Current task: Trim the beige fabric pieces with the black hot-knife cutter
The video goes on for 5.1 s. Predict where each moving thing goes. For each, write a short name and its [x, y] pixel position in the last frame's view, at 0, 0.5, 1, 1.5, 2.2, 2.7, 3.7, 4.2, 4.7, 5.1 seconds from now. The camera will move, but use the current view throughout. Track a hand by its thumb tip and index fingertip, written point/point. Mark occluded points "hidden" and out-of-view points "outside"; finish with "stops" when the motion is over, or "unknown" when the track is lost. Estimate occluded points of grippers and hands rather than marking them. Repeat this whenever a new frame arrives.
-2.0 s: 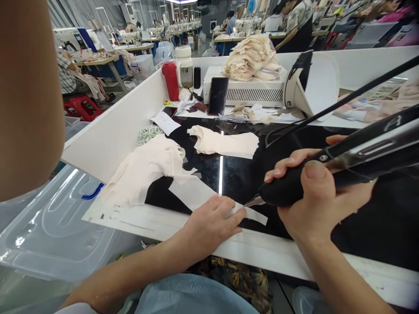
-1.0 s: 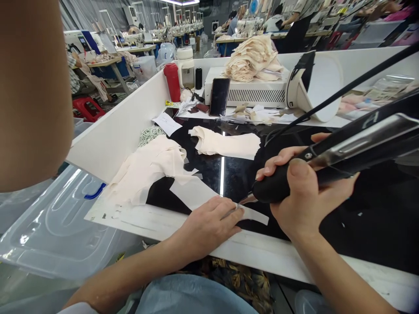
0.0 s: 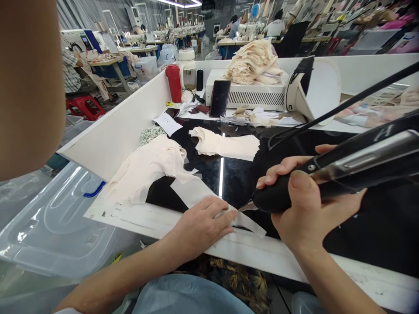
black hot-knife cutter: [333, 171] [327, 165] [323, 158] [330, 158] [321, 173] [325, 168] [319, 169] [312, 173] [310, 174] [307, 174]
beige fabric piece: [206, 197] [206, 197] [205, 198] [203, 198] [204, 183] stops
left hand: [236, 229]/[236, 213] [234, 231]/[235, 217] [233, 233]/[236, 219] [233, 234]/[234, 218] [208, 193]/[219, 188] [207, 196]/[220, 192] [227, 209]/[232, 208] [227, 211]/[230, 208] [225, 214]/[230, 207] [224, 218]/[231, 210]
right hand: [282, 166]/[320, 151] [274, 160]/[306, 148] [268, 160]/[300, 146] [271, 161]/[307, 145] [280, 164]/[311, 149] [287, 162]/[319, 147] [279, 164]/[311, 150] [275, 164]/[310, 149] stops

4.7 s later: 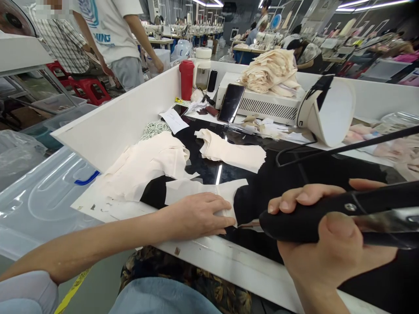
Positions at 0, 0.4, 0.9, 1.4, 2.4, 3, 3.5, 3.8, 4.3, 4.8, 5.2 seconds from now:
black hot-knife cutter: [357, 218] [355, 219] [358, 215] [353, 207] [358, 220] [358, 214] [358, 211] [358, 214] [358, 219] [359, 223] [356, 221]
beige fabric piece: [206, 191] [204, 191] [203, 197] [203, 200] [208, 215] [207, 220] [205, 232] [198, 238] [197, 230] [196, 233] [195, 234]
left hand: [226, 230]/[233, 222] [225, 233]/[233, 226] [227, 243]/[234, 235] [228, 247]/[235, 238] [230, 240]/[233, 232] [230, 247]/[236, 238] [233, 267]/[239, 242] [231, 218]/[240, 223] [226, 209]/[238, 214] [220, 235]/[238, 227] [218, 238]/[236, 230]
right hand: [314, 196]/[353, 185] [316, 196]/[351, 184] [319, 200]/[353, 187] [307, 191]/[347, 181] [319, 201]/[352, 186] [311, 195]/[348, 184] [309, 196]/[348, 184] [316, 199]/[352, 185] [319, 201]/[354, 187] [320, 201]/[356, 187] [316, 196]/[353, 187]

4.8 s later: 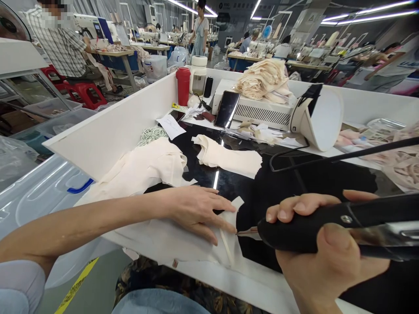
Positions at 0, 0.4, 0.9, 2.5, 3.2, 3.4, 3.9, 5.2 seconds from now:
black hot-knife cutter: [354, 229] [348, 229] [357, 231] [366, 200] hidden hidden hidden hidden
beige fabric piece: [193, 242] [192, 243] [191, 249] [188, 248] [193, 239] [207, 247] outside [212, 206]
left hand: [218, 243]/[235, 234] [216, 247]/[234, 238] [214, 254]/[232, 247] [214, 253]/[231, 244] [237, 215]/[230, 215] [262, 230]/[247, 229] [258, 276]/[223, 243] [204, 170]/[191, 184]
right hand: [315, 210]/[349, 195] [311, 206]/[345, 194] [303, 201]/[345, 192] [302, 181]/[334, 174] unknown

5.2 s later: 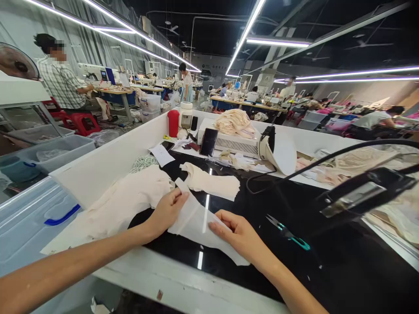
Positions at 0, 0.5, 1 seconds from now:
beige fabric piece: [200, 224] [213, 183] [211, 183]
left hand: [193, 191]/[182, 204] [199, 164]/[193, 171] [199, 168]/[194, 171]
right hand: [206, 221]/[216, 232] [230, 179]/[233, 185] [221, 183]/[225, 178]

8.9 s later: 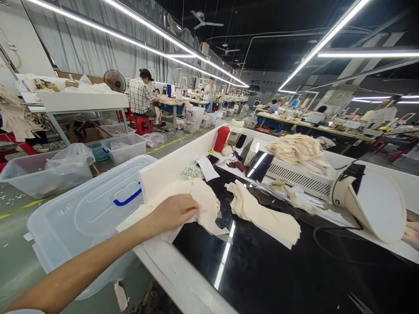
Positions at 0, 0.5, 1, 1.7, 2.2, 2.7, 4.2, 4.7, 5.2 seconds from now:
beige fabric piece: [187, 199] [186, 212] [212, 254] [242, 303] outside [265, 258] [253, 290] [252, 294] [248, 293]
left hand: [196, 208]/[196, 215] [194, 213]/[185, 215] [227, 235]/[212, 238] [262, 278]/[237, 270] outside/[253, 309] [228, 234]/[222, 241] [258, 306]/[265, 310] [272, 277]/[264, 269] [267, 273]/[266, 270]

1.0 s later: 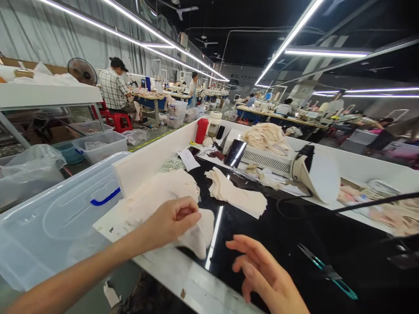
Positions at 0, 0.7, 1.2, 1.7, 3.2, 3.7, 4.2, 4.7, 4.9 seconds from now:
black hot-knife cutter: [401, 255] [401, 255] [401, 255] [401, 255] [415, 252] [376, 232] [337, 215] [332, 212] [338, 214]
beige fabric piece: [191, 234] [218, 269] [223, 283] [237, 230] [231, 260] [230, 264] stops
left hand: [203, 215]/[191, 220] [233, 246]/[214, 244] [240, 274]/[228, 273] [207, 216]/[203, 224] [235, 272]/[240, 274] [246, 247]/[240, 242] [242, 244]/[242, 243] [242, 246]/[244, 248] [241, 247]/[244, 247]

